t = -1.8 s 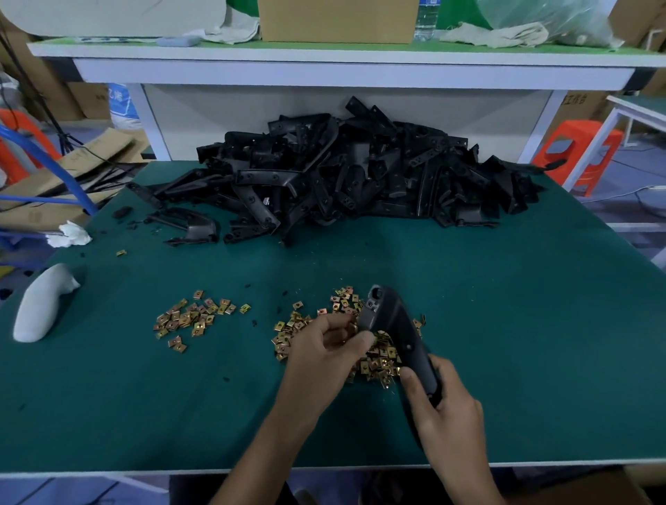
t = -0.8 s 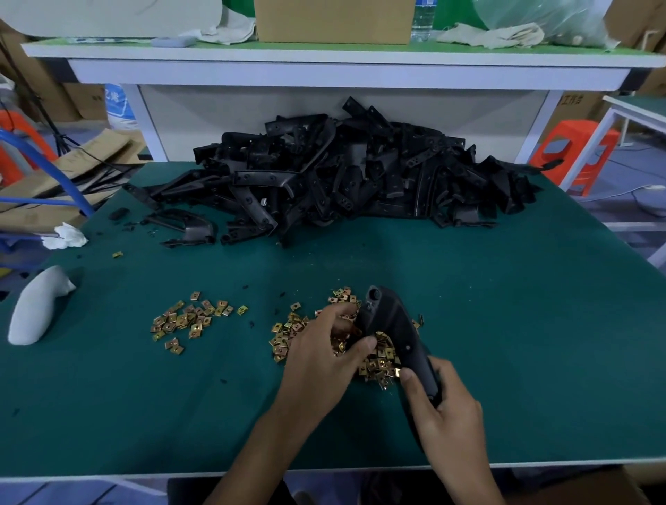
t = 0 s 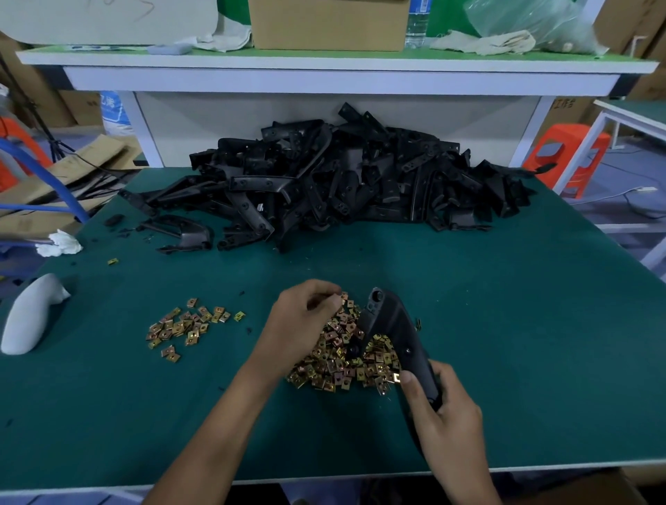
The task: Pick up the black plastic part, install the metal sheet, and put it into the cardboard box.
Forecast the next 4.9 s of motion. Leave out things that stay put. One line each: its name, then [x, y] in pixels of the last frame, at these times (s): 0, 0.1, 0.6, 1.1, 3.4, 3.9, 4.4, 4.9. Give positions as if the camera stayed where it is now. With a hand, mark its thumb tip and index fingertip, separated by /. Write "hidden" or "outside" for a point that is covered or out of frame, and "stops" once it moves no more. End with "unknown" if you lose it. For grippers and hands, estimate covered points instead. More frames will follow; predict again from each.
small brass metal clip: [342, 296] [346, 294] [363, 298] [362, 307] hidden hidden hidden hidden
left hand: [336, 295]/[342, 290] [338, 298]/[346, 291] [360, 303]/[366, 298] [356, 307]/[360, 302] unknown

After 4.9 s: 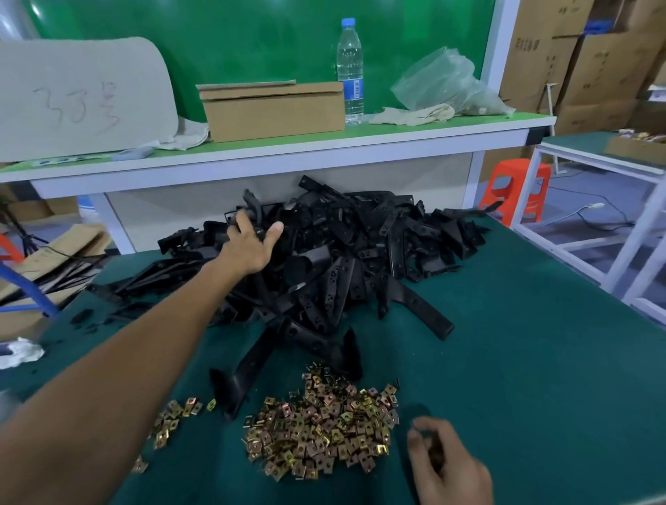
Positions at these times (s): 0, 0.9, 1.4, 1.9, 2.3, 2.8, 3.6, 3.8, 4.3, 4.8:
black angled plastic part: hidden [409, 392] [394, 393] [389, 399] [386, 404] [386, 405] [397, 398] [395, 399] [388, 405] [384, 405]
small brass metal clip: hidden hidden hidden [313, 367] [326, 388] [342, 399] [358, 395] [353, 396] hidden hidden
small brass metal clip: hidden hidden hidden hidden hidden hidden hidden hidden [330, 368] [343, 373]
left hand: [279, 222]/[241, 213] [403, 417]/[385, 371] [305, 380]/[307, 383] [314, 365]/[316, 358] [321, 390]/[335, 372] [338, 401]/[344, 392] [291, 389]/[296, 376] [291, 389]/[289, 393] [324, 368]/[333, 362] [340, 373]/[344, 369]
right hand: [404, 441]/[406, 438] [409, 429]/[409, 413] [392, 432]/[399, 417] [389, 440]/[396, 418] [388, 441]/[395, 425] [383, 441]/[393, 426] [395, 436]/[405, 431] [390, 435]/[401, 427] [389, 445]/[399, 432] [383, 444]/[394, 432]

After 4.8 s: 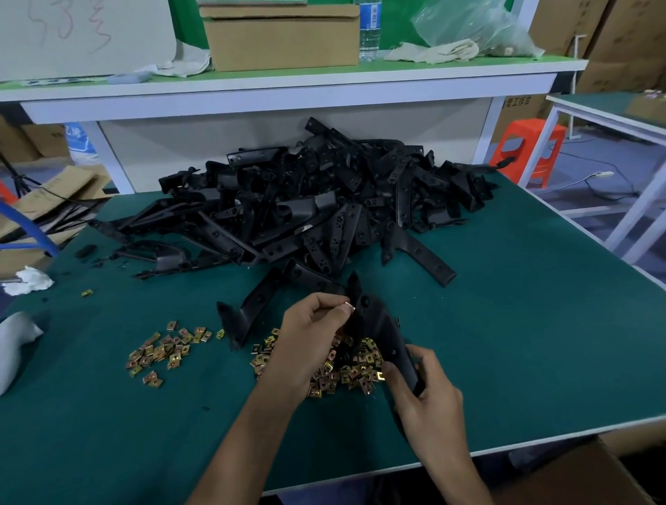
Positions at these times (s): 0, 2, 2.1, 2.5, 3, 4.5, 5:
black angled plastic part: [253, 304] hidden hidden [370, 344] [414, 328] [375, 305] [390, 324]

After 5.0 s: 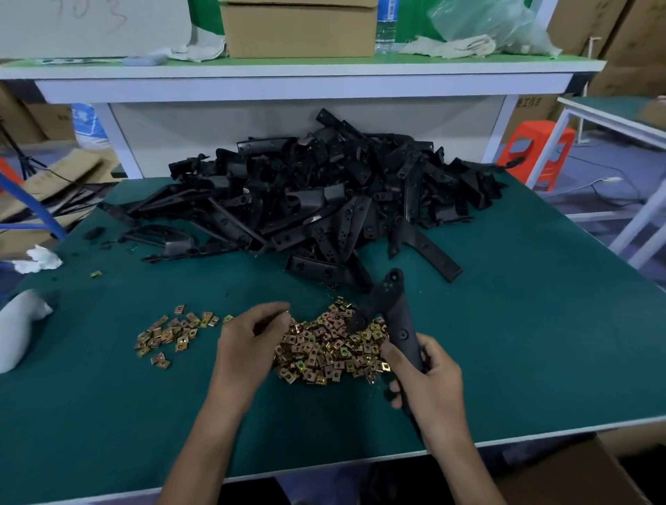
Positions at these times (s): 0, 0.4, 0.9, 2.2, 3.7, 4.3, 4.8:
black angled plastic part: [399, 315] [389, 325] [389, 324] [410, 316] [381, 329] stops
small brass metal clip: [288, 311] [350, 308] [348, 311] [380, 304] hidden hidden [366, 335]
small brass metal clip: hidden hidden hidden hidden [342, 293] [350, 297] [360, 301]
left hand: [285, 313]/[291, 303] [344, 311]/[357, 301] [339, 312]/[353, 305] [357, 338]/[353, 331] [342, 296]/[347, 283] [352, 303]/[354, 298] [371, 311]/[362, 294]
right hand: [383, 346]/[392, 345] [378, 354]/[387, 343] [381, 354]/[388, 343] [394, 345]/[400, 343] [375, 358]/[381, 341] stops

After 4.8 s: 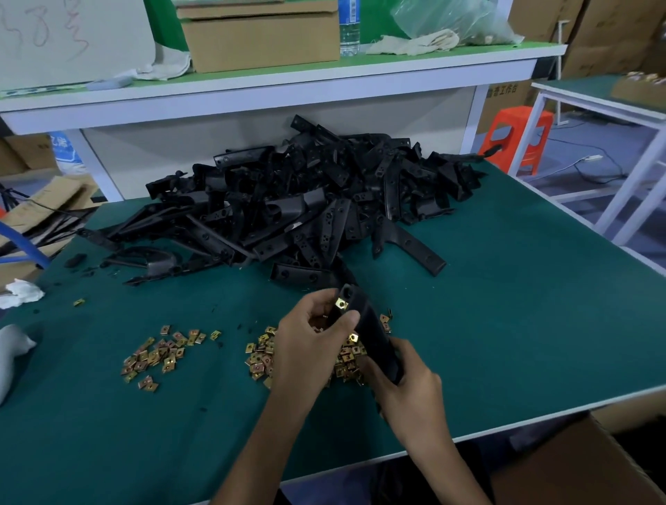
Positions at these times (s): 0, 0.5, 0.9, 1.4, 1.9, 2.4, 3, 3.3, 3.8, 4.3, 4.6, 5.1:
black angled plastic part: [371, 331] [411, 350] hidden hidden hidden hidden hidden hidden hidden hidden hidden hidden
black angled plastic part: [312, 277] [312, 277] [312, 277] [312, 277] [309, 261] [436, 319] [387, 322] [373, 327] [364, 330] [351, 314] [394, 307] [408, 305]
small brass metal clip: [341, 304] [385, 302] hidden hidden hidden hidden hidden hidden hidden hidden hidden hidden
small brass metal clip: hidden hidden hidden hidden hidden hidden [314, 291] [302, 298] [291, 304] [345, 337] [326, 320] [302, 314]
left hand: [353, 313]/[344, 297] [394, 312]/[380, 293] [416, 336]/[402, 303] [328, 292]/[315, 274] [303, 276]/[297, 252] [381, 310]/[384, 317] [310, 287]/[313, 297] [300, 298]/[304, 297] [286, 294]/[294, 301] [341, 338]/[352, 331] [325, 323]/[331, 315] [299, 314]/[306, 306]
right hand: [363, 359]/[375, 349] [408, 420]/[399, 414] outside [424, 357]/[428, 343] [418, 357]/[416, 351] [413, 342]/[408, 326] [383, 350]/[388, 342] [375, 360]/[383, 340] [368, 362]/[378, 346] [349, 348]/[355, 348] [369, 330]/[368, 337] [381, 330]/[381, 331]

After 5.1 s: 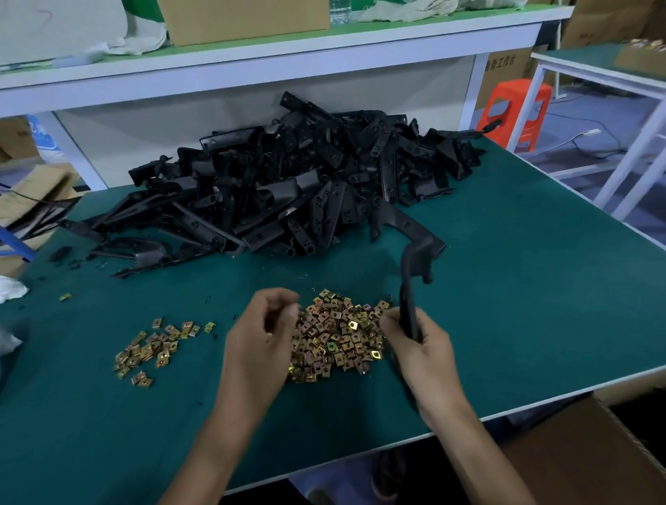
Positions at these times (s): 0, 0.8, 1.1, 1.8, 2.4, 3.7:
black angled plastic part: [408, 292] [337, 352] [335, 359] [358, 328] [372, 318] [331, 367]
small brass metal clip: [297, 305] [304, 311] [306, 320] [344, 297] [371, 282] hidden
small brass metal clip: hidden hidden hidden hidden [353, 331] [332, 312]
left hand: [294, 306]/[301, 297] [297, 312]/[298, 302] [303, 324]/[310, 315] [306, 302]/[324, 301] [355, 330]/[350, 329] [328, 312]/[337, 309]
right hand: [380, 318]/[380, 319] [346, 380]/[354, 348] [344, 385]/[352, 353] [360, 358]/[372, 330] [376, 347]/[390, 319] [340, 392]/[350, 358]

